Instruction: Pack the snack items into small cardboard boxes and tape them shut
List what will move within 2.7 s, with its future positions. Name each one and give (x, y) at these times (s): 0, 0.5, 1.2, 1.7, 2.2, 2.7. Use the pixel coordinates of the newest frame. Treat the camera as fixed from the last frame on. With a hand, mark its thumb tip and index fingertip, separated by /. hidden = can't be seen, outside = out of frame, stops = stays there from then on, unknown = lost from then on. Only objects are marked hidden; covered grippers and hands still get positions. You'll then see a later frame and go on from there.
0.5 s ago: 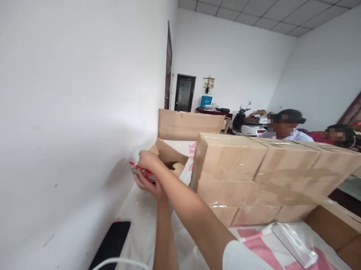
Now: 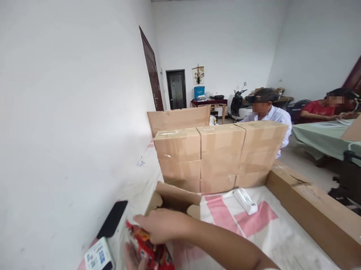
red snack bag: (151, 250) outside (224, 205) (215, 244) (210, 258) (222, 244)
small cardboard box with tape remnants: (176, 218) (228, 253) (238, 260) (232, 264) (228, 269) (232, 263)
right hand: (148, 242)/(137, 228) outside/(186, 264) (233, 234)/(216, 200) (236, 256)/(220, 239) (219, 265)/(216, 244) (243, 264)/(230, 241)

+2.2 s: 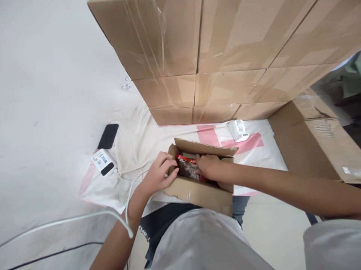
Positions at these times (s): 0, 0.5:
red snack bag: (191, 167) (201, 164)
right hand: (196, 172)/(198, 160) (216, 179)/(211, 163)

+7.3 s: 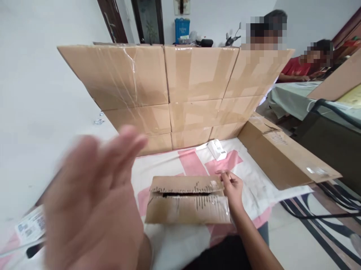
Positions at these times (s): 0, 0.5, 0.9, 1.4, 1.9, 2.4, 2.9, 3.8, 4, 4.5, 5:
small cardboard box with tape remnants: (188, 200) (191, 201) (193, 202) (193, 204) (194, 205) (194, 208) (195, 209) (193, 234) (193, 230) (191, 226) (189, 220)
strip of clear tape: (219, 176) (236, 203) (219, 199) (208, 188) (205, 187) (204, 189) (208, 190) (214, 192) (213, 187) (210, 190) (206, 182)
right hand: (222, 171)/(228, 186) (243, 204)/(254, 226) (227, 202)/(228, 208) (211, 183)/(211, 190) (209, 182)/(211, 189) (204, 182)/(208, 188) (211, 183)/(212, 191) (216, 189)/(227, 202) (215, 195)/(207, 177) (217, 184)/(202, 179) (211, 188)/(202, 178)

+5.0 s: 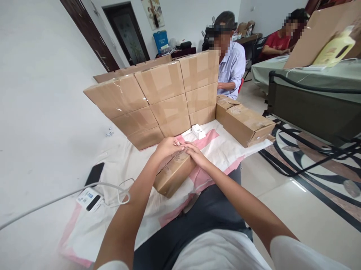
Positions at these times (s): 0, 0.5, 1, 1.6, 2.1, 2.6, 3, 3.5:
small cardboard box with tape remnants: (174, 172) (174, 171) (171, 175) (170, 176) (290, 180) (265, 148) (252, 131) (243, 125)
left hand: (184, 149)/(179, 148) (181, 148)/(179, 142) (183, 150)/(182, 146) (183, 153)/(184, 150) (176, 162)/(174, 164) (177, 167)/(175, 171) (177, 166)/(175, 171) (167, 160)/(169, 162)
right hand: (184, 150)/(180, 147) (184, 152)/(183, 138) (183, 158)/(180, 144) (191, 186)/(186, 149) (300, 202)/(340, 188) unknown

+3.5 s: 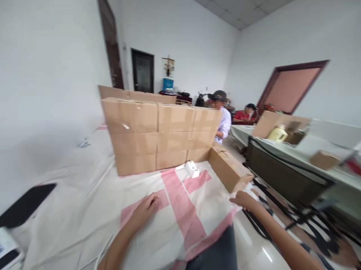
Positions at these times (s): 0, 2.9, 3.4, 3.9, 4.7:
small brown cardboard box: hidden (76, 145) (110, 161) (142, 176) (168, 190)
purple soft pack: hidden (30, 167) (95, 189) (151, 208) (163, 182)
right hand: (226, 195)/(232, 194) (12, 161)/(33, 145) unknown

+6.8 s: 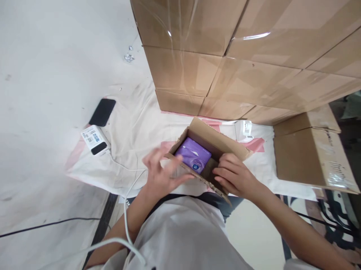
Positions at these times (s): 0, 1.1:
small brown cardboard box: (208, 157) (202, 162)
left hand: (192, 174)/(183, 153) (192, 175)/(198, 156)
right hand: (216, 176)/(212, 176) (262, 136)/(255, 136)

